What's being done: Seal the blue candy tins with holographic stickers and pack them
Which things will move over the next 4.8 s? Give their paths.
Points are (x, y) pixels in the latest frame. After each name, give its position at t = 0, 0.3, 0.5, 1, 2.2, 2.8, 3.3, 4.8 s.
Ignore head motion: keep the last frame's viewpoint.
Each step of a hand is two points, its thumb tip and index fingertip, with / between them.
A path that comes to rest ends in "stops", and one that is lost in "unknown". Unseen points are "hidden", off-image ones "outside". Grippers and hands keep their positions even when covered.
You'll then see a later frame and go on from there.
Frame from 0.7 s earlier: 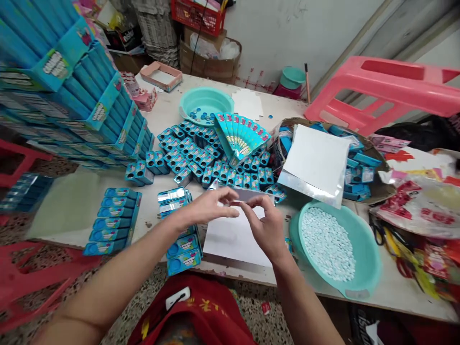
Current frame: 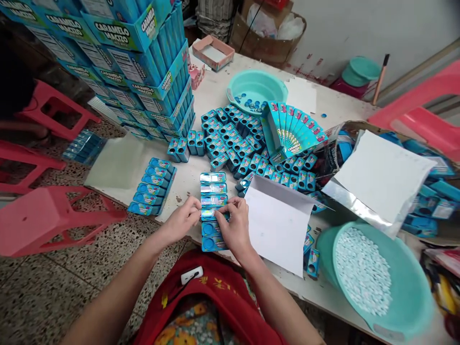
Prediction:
white sticker sheet: (277, 223) (277, 223) (277, 223) (270, 216) (279, 220) (279, 220) (279, 220) (272, 216)
holographic sticker: hidden hidden hidden hidden (295, 192) (208, 233) (214, 226) (215, 226)
left hand: (202, 212)/(199, 213) (205, 214)/(202, 215) (197, 212)/(196, 213) (261, 177)/(261, 171) (286, 171)/(282, 171) (200, 228)/(201, 227) (199, 228)/(200, 226) (257, 180)/(257, 171)
right hand: (219, 211)/(220, 213) (221, 211)/(228, 206) (241, 207)/(242, 201) (264, 189)/(274, 179) (310, 200)/(313, 203) (218, 230)/(221, 236) (226, 223)/(233, 216) (266, 188)/(274, 176)

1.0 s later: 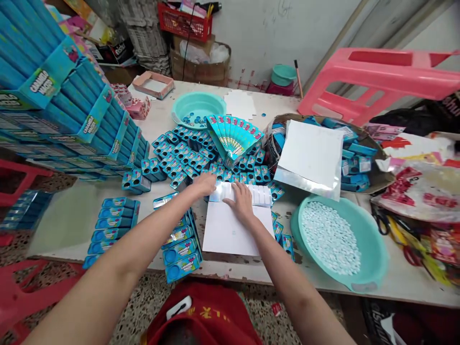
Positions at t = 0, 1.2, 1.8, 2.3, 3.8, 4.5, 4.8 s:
holographic sticker: hidden (232, 195) (165, 264) (177, 253) stops
holographic sticker: hidden hidden hidden hidden hidden (221, 190) (231, 193)
left hand: (215, 187)/(215, 181) (223, 178)/(225, 177) (152, 263)/(155, 261) (163, 261)/(164, 258) (216, 190)/(215, 181) (215, 183)/(217, 183) (224, 173)/(225, 171)
right hand: (225, 196)/(231, 184) (241, 199)/(245, 200) (173, 257)/(177, 263) (183, 246)/(190, 236) (226, 194)/(231, 181) (224, 191)/(223, 192) (240, 191)/(242, 195)

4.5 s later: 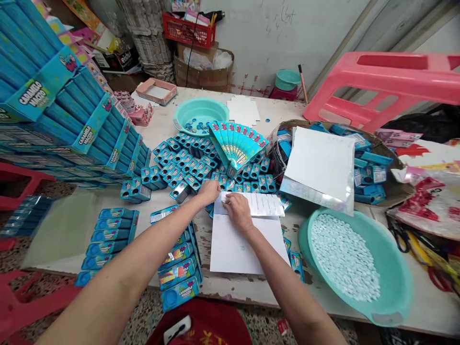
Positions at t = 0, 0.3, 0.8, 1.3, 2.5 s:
holographic sticker: (224, 201) (234, 210) (171, 273) (166, 302) (169, 300)
left hand: (217, 192)/(220, 193) (227, 184)/(228, 181) (166, 272)/(170, 272) (155, 302)/(155, 305) (139, 252)/(154, 230)
right hand: (226, 203)/(225, 203) (244, 208)/(246, 212) (186, 265)/(190, 269) (178, 293)/(181, 298) (174, 262)/(186, 232)

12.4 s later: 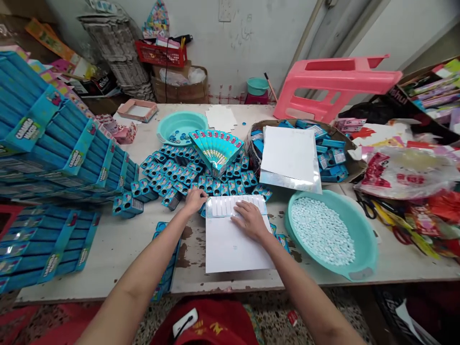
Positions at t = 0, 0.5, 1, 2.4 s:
white sticker sheet: (236, 234) (236, 239) (230, 232) (214, 228)
holographic sticker: hidden hidden (208, 207) (157, 228)
right hand: (233, 217)/(234, 208) (210, 207)/(207, 198) (212, 210)/(213, 210) (164, 229)/(166, 232)

